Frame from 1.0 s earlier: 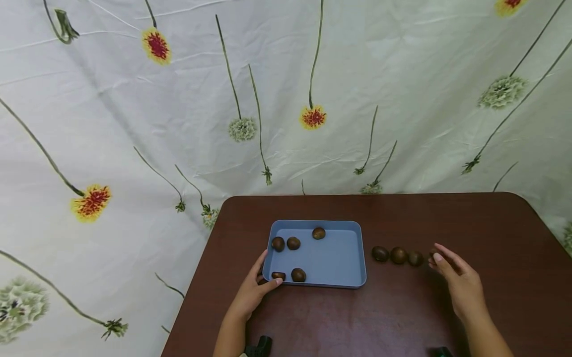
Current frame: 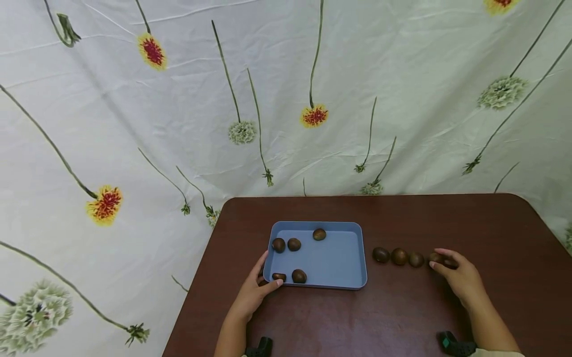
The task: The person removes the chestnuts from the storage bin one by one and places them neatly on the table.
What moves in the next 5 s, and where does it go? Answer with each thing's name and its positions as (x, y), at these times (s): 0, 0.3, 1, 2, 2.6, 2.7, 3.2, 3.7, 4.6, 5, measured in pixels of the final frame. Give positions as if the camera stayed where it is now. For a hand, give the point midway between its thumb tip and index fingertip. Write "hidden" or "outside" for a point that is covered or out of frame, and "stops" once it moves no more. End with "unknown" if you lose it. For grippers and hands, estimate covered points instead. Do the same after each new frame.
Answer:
right hand: (420, 253) (419, 254) (420, 254) (429, 250) (410, 246) (406, 247) (382, 249) (354, 254) (310, 265) (297, 267)

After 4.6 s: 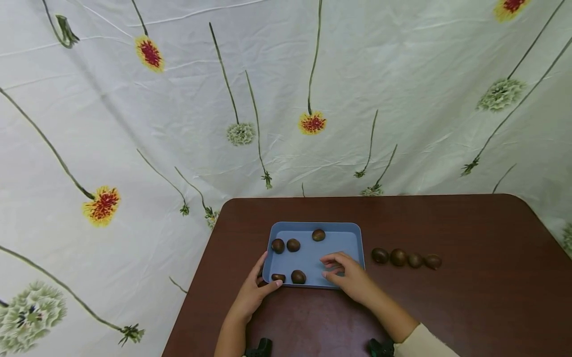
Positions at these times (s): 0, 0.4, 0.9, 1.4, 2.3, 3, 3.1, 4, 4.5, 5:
brown chestnut: (299, 277) (299, 277) (299, 277) (297, 276) (298, 274) (301, 266) (301, 264) (324, 256) (359, 248) (399, 246)
right hand: (309, 266) (296, 268) (286, 268) (285, 272) (285, 273) (288, 263) (289, 262) (313, 253) (349, 244) (390, 241)

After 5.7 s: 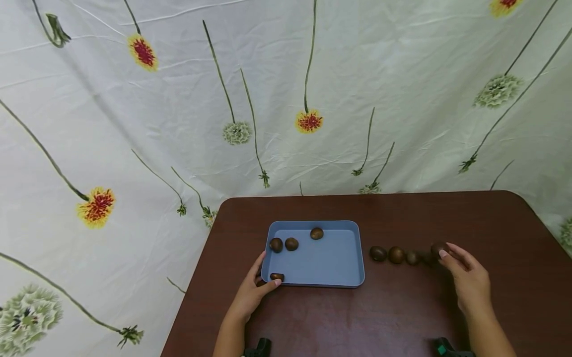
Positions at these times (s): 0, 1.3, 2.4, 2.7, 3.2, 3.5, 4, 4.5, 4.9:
brown chestnut: (440, 252) (448, 258) stops
right hand: (430, 246) (442, 251) (447, 252) (448, 252) (449, 251) (444, 249) (417, 248) (381, 250) (359, 252)

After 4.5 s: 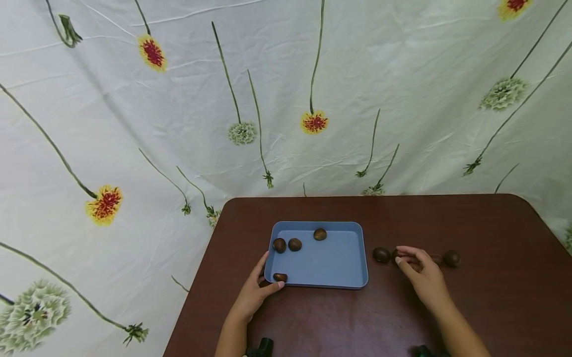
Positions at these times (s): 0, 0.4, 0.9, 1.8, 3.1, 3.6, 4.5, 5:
brown chestnut: (281, 278) (281, 278) (281, 278) (281, 278) (281, 278) (277, 276) (276, 271) (278, 266)
right hand: (385, 251) (363, 253) (337, 257) (298, 268) (269, 273) (267, 276) (267, 271) (268, 266)

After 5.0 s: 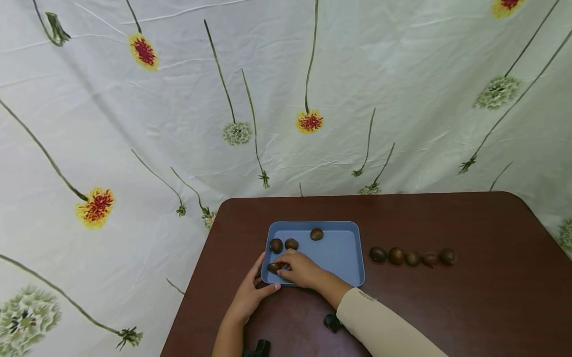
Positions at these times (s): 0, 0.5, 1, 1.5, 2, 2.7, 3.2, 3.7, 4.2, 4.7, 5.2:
brown chestnut: (274, 267) (284, 259) (294, 257) (305, 254) (323, 256) (366, 264) (383, 276) (384, 271) (380, 271) stops
right hand: (264, 267) (271, 260) (280, 256) (292, 254) (309, 257) (351, 262) (368, 275) (371, 271) stops

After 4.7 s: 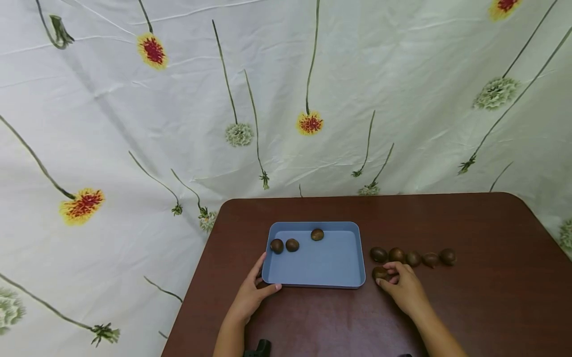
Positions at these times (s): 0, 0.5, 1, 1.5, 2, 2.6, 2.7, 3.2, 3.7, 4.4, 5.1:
right hand: (369, 274) (369, 273) (373, 269) (368, 260) (352, 257) (334, 248) (331, 246) (317, 241) (308, 236) stops

